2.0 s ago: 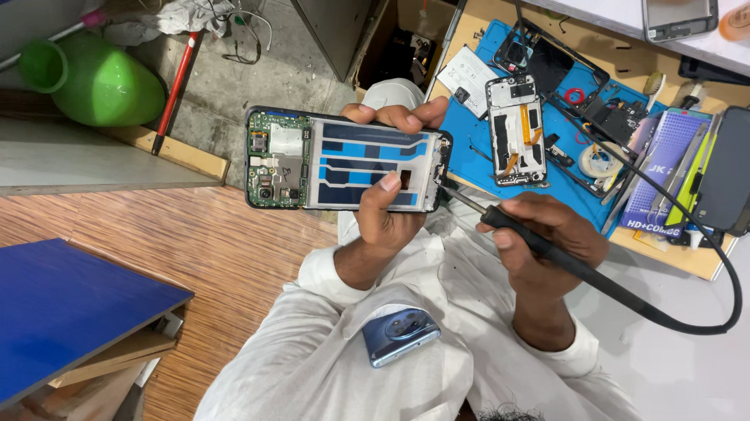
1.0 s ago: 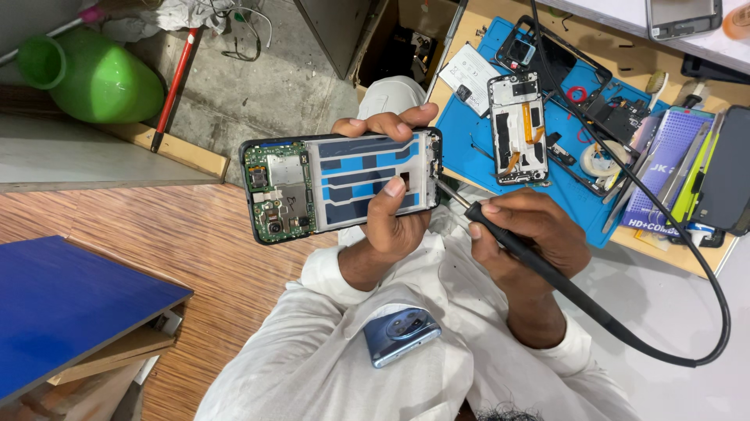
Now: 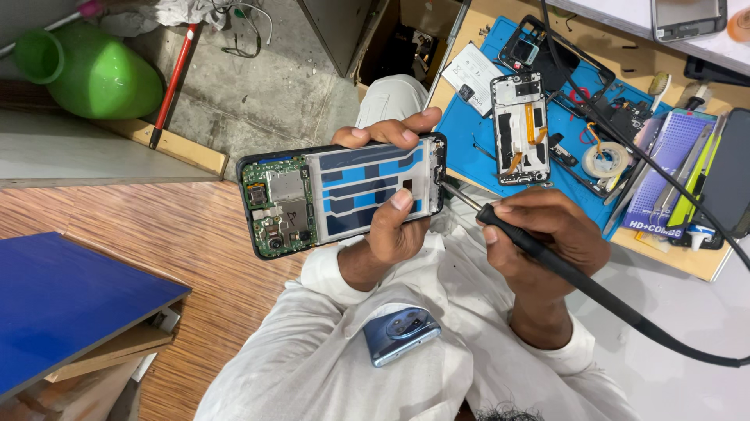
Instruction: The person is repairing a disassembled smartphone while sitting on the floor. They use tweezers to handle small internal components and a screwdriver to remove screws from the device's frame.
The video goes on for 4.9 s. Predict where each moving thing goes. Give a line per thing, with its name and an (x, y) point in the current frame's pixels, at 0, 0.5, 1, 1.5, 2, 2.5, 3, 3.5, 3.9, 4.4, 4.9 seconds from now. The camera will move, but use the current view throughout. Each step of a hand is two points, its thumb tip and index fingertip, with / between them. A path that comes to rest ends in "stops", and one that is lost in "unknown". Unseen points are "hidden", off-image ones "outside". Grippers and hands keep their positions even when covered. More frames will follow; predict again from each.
opened smartphone with green circuit board: (341, 193) (343, 196) (344, 195) (341, 204) (339, 207) (337, 205) (339, 205) (341, 210) (337, 212) (334, 209) (332, 207)
black corded soldering iron: (539, 251) (540, 253) (537, 252) (532, 253) (528, 256) (533, 262) (536, 259) (533, 258) (530, 253) (526, 257) (512, 266)
left hand: (405, 192)/(369, 134) (409, 192)/(372, 137) (408, 191)/(372, 136) (403, 194)/(365, 141) (402, 196)/(363, 144) (402, 197)/(361, 142) (403, 197)/(364, 142) (404, 200)/(363, 147) (399, 201)/(358, 147) (395, 201)/(356, 147) (393, 200)/(351, 145)
right hand: (485, 222)/(508, 210) (483, 224)/(507, 214) (482, 223)/(503, 210) (472, 218)/(494, 207) (468, 220)/(492, 212) (478, 223)/(502, 213) (478, 226)/(503, 215) (477, 223)/(499, 214) (471, 220)/(494, 209) (467, 220)/(493, 212) (459, 225)/(482, 219)

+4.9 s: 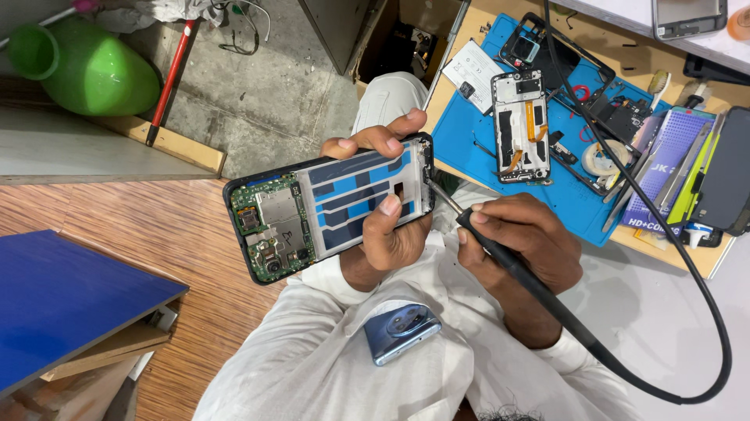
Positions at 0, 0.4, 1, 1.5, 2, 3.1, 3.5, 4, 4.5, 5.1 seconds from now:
black corded soldering iron: (512, 265) (513, 264) (505, 267) (526, 270) (512, 269) (494, 277) (542, 272) (540, 263) (545, 249) (540, 262)
right hand: (458, 224)/(482, 217) (457, 223)/(483, 213) (454, 226)/(480, 217) (473, 231)/(499, 223) (462, 231)/(488, 220) (447, 234)/(475, 224) (504, 238)/(519, 219) (494, 228)/(499, 210) (505, 220)/(504, 203) (495, 232)/(501, 217)

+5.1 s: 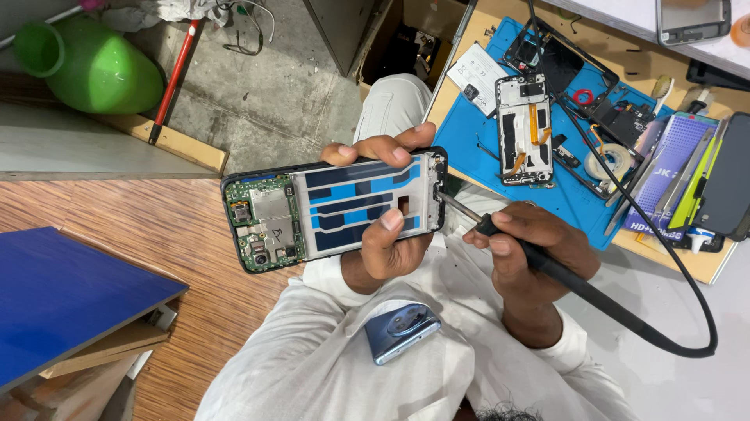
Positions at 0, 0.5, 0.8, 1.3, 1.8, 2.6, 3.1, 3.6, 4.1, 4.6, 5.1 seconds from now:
opened smartphone with green circuit board: (335, 207) (336, 210) (338, 216) (338, 222) (344, 210) (342, 213) (349, 219) (354, 191) (356, 159) (363, 151) (356, 143)
black corded soldering iron: (543, 264) (539, 266) (532, 268) (533, 259) (561, 246) (560, 268) (568, 255) (582, 238) (579, 236) (577, 234) (564, 256)
left hand: (392, 211)/(352, 148) (396, 214)/(355, 151) (399, 213)/(357, 154) (398, 214)/(360, 156) (402, 218)/(379, 155) (405, 217)/(379, 157) (410, 225)/(392, 165) (407, 221)/(413, 158) (406, 203)/(420, 133) (404, 195)/(417, 132) (400, 188)/(406, 120)
right hand: (498, 234)/(504, 219) (495, 235)/(503, 220) (484, 232)/(498, 220) (484, 219)/(495, 213) (503, 221)/(510, 210) (513, 237)/(522, 221) (524, 222)/(524, 215) (521, 214)/(531, 209) (509, 217)/(526, 206) (515, 213)/(521, 205) (505, 230)/(520, 214)

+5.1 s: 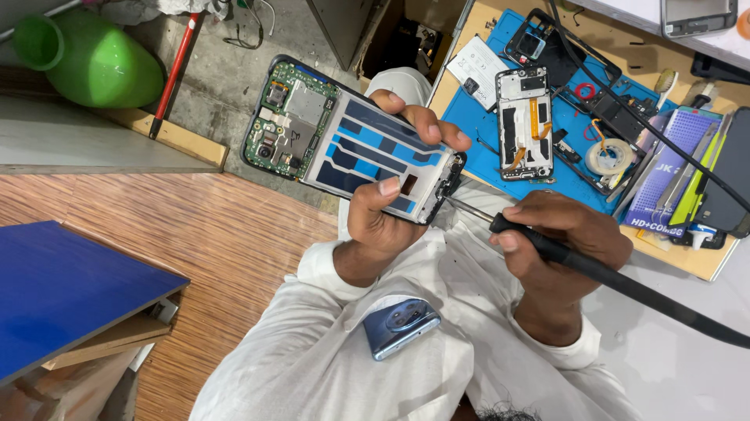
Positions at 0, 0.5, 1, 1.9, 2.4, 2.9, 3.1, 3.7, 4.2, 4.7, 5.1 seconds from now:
opened smartphone with green circuit board: (350, 141) (340, 176) (337, 184) (330, 185) (331, 185) (333, 187) (330, 198) (328, 213) (332, 243) (337, 256) (332, 243)
black corded soldering iron: (562, 254) (547, 258) (542, 257) (535, 253) (527, 260) (537, 261) (523, 265) (524, 274) (517, 270) (517, 267) (545, 238)
left hand: (395, 186)/(401, 118) (399, 199)/(381, 128) (395, 202)/(373, 132) (385, 198)/(362, 131) (386, 196)/(361, 132) (389, 198)/(362, 133) (392, 200)/(360, 136) (393, 207)/(351, 149) (400, 221)/(343, 172) (401, 228)/(343, 189) (397, 222)/(342, 173)
right hand: (503, 228)/(518, 211) (494, 224)/(509, 215) (485, 223)/(502, 214) (473, 226)/(490, 208) (471, 231)/(492, 212) (482, 229)/(499, 215) (472, 229)/(494, 217) (474, 235)/(496, 227) (470, 236)/(487, 225) (465, 232)/(485, 220) (496, 216)/(499, 207)

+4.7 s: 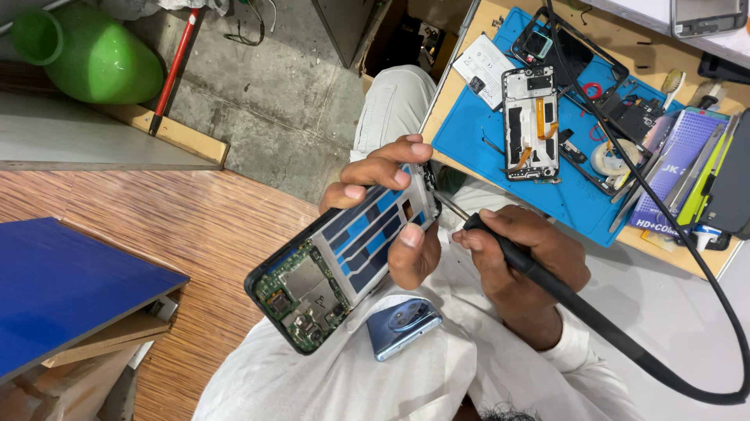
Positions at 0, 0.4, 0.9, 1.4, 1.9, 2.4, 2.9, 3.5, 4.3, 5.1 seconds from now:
opened smartphone with green circuit board: (345, 251) (339, 237) (331, 207) (334, 217) (346, 194) (364, 141) (379, 121) (400, 108) (378, 118) (383, 110)
black corded soldering iron: (525, 264) (553, 235) (551, 259) (550, 245) (572, 229) (584, 204) (581, 223) (607, 222) (565, 241) (727, 179)
left hand: (409, 223)/(351, 183) (405, 217)/(350, 167) (394, 206)/(349, 146) (400, 213)/(354, 157) (407, 208)/(382, 145) (408, 182)/(419, 115) (411, 161)/(434, 102) (401, 131)/(449, 93) (405, 156)/(439, 102) (390, 125)/(419, 85)
right hand: (473, 229)/(493, 216) (504, 213)/(506, 204) (506, 233)/(514, 216) (510, 219)/(508, 209) (523, 198)/(516, 210) (526, 186)/(525, 186) (517, 200)/(526, 197) (556, 206)/(555, 194) (501, 214)/(520, 202) (716, 142)/(694, 148)

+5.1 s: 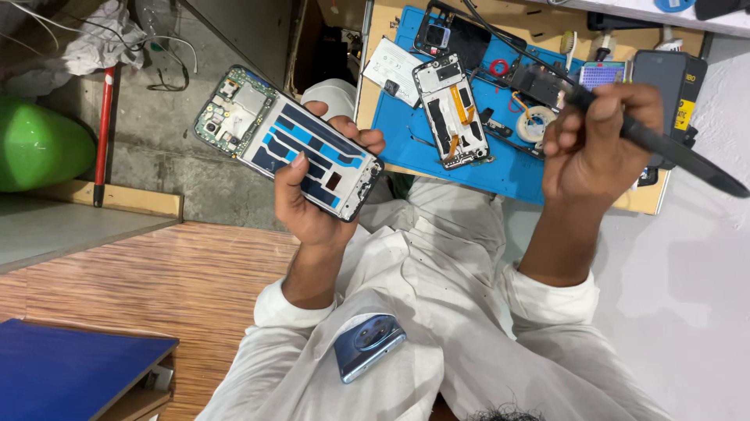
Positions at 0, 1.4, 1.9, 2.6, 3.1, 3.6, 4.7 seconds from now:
opened smartphone with green circuit board: (291, 144) (315, 122) (318, 100) (322, 107) (332, 111) (337, 110) (321, 112)
left hand: (300, 158)/(323, 108) (324, 127)/(348, 85) (314, 103)/(353, 65) (337, 115)/(362, 69) (360, 126)/(379, 80) (365, 126)/(379, 86) (351, 129)/(368, 83)

